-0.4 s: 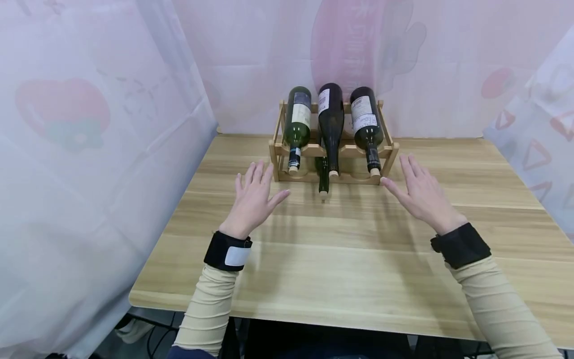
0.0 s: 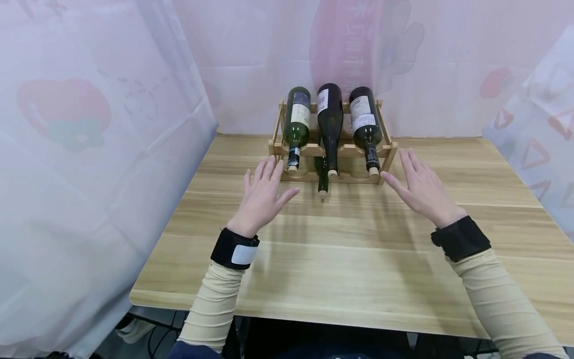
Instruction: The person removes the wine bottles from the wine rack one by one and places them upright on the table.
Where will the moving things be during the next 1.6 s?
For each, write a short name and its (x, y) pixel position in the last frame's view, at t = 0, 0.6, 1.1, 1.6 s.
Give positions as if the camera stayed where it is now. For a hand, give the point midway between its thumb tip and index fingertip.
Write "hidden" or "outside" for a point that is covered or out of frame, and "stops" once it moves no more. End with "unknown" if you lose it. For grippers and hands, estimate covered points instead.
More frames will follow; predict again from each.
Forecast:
left hand: (283, 175) (298, 170) (314, 165) (324, 163)
right hand: (386, 162) (385, 152) (384, 146) unknown

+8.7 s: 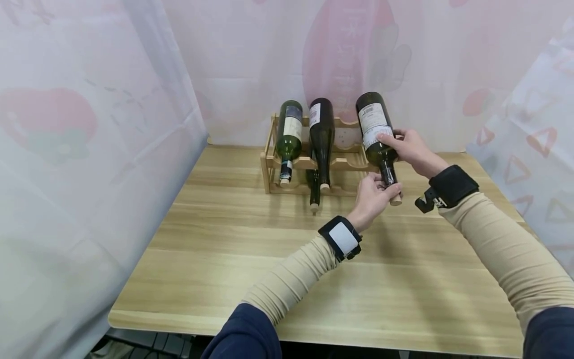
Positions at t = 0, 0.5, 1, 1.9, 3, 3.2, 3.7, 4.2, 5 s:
dark green wine bottle with large white label: (378, 136) (381, 136) (383, 137) (389, 140) (399, 145) (402, 147) (406, 149) (410, 151) (418, 153)
left hand: (388, 182) (393, 184) (398, 185) (402, 188) (414, 194) (416, 196) (421, 198) (424, 202) (434, 207)
right hand: (373, 134) (376, 135) (379, 136) (385, 139) (394, 144) (397, 145) (403, 147) (406, 149) (414, 152)

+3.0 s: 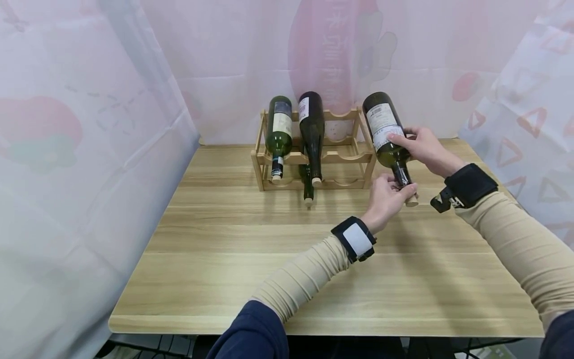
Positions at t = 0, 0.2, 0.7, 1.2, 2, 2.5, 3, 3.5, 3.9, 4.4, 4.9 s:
dark green wine bottle with large white label: (387, 136) (390, 137) (394, 139) (398, 140) (406, 143) (410, 145) (413, 145) (417, 147) (421, 148) (425, 150) (429, 151)
left hand: (403, 184) (406, 185) (411, 187) (414, 190) (424, 195) (432, 200) (437, 202) (438, 202) (442, 203) (446, 204) (452, 207)
right hand: (383, 135) (386, 136) (391, 137) (395, 139) (403, 142) (408, 144) (412, 146) (417, 146) (421, 147) (424, 149) (428, 151)

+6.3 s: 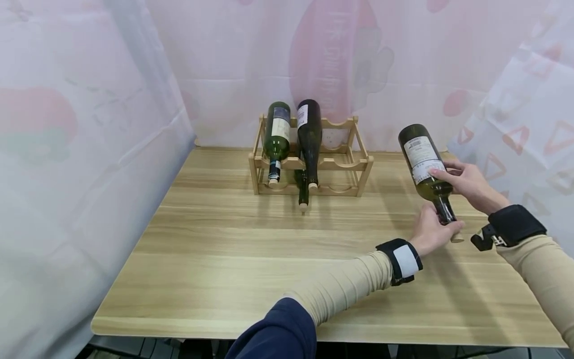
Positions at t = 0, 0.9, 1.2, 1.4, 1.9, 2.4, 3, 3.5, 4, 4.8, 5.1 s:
dark green wine bottle with large white label: (426, 168) (429, 171) (431, 172) (432, 173) (436, 172) (433, 176) (432, 174) (434, 177) stops
left hand: (447, 222) (451, 223) (453, 224) (454, 226) (453, 222) (437, 215) (427, 204) (427, 179) (428, 163) (431, 163) (435, 160)
right hand: (425, 167) (429, 170) (430, 171) (431, 172) (438, 167) (435, 175) (428, 175) (422, 175) (421, 178) stops

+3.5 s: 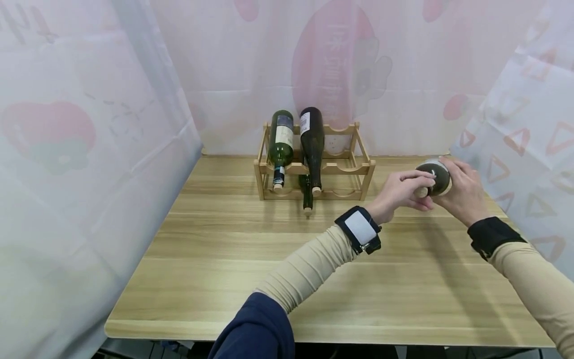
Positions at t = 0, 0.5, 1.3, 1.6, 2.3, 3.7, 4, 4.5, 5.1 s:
dark green wine bottle with large white label: (434, 177) (435, 177) (436, 177) (438, 178) (441, 180) (448, 182) stops
left hand: (427, 180) (426, 164) (430, 164) (434, 161) (441, 159) (445, 160) (447, 159) (450, 158) (459, 149)
right hand: (423, 176) (422, 180) (420, 182) (422, 182) (426, 182) (431, 184) stops

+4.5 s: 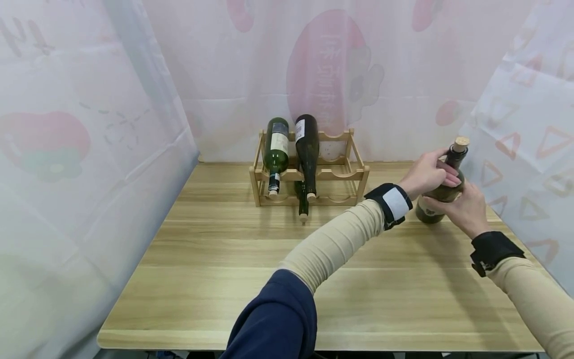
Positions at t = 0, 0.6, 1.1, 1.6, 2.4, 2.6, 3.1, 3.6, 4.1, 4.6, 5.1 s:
left hand: (441, 162) (450, 154) (457, 148) (458, 149) (458, 151) (456, 152) (451, 163) (415, 183) (396, 193) (378, 190) (355, 187)
right hand: (427, 188) (429, 188) (432, 188) (433, 186) (433, 185) (433, 185) (438, 192) (438, 208) (428, 210) (415, 209) (400, 205)

